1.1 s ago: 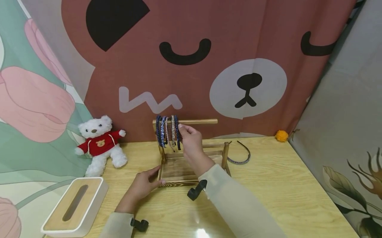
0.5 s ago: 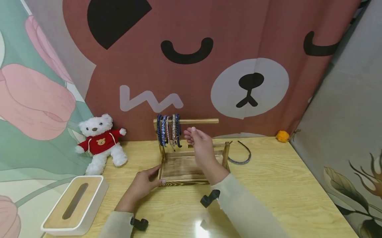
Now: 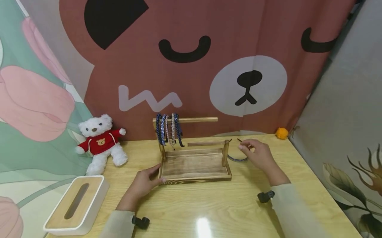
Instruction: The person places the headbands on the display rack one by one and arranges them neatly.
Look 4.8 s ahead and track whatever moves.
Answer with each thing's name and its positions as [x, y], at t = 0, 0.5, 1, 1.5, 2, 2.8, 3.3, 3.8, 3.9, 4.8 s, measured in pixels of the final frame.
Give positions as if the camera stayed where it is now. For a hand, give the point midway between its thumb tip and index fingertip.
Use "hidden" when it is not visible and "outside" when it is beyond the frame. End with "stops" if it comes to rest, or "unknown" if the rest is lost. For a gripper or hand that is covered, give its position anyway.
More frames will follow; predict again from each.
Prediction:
blue rhinestone headband: [238, 155] [240, 154] [240, 155] [243, 157] [255, 140] [253, 125] [230, 120] [200, 122] [195, 123] [183, 130]
right hand: [241, 145] [245, 160] [247, 164] [250, 165] [261, 136] [260, 118] [235, 113] [202, 114] [196, 115] [182, 122]

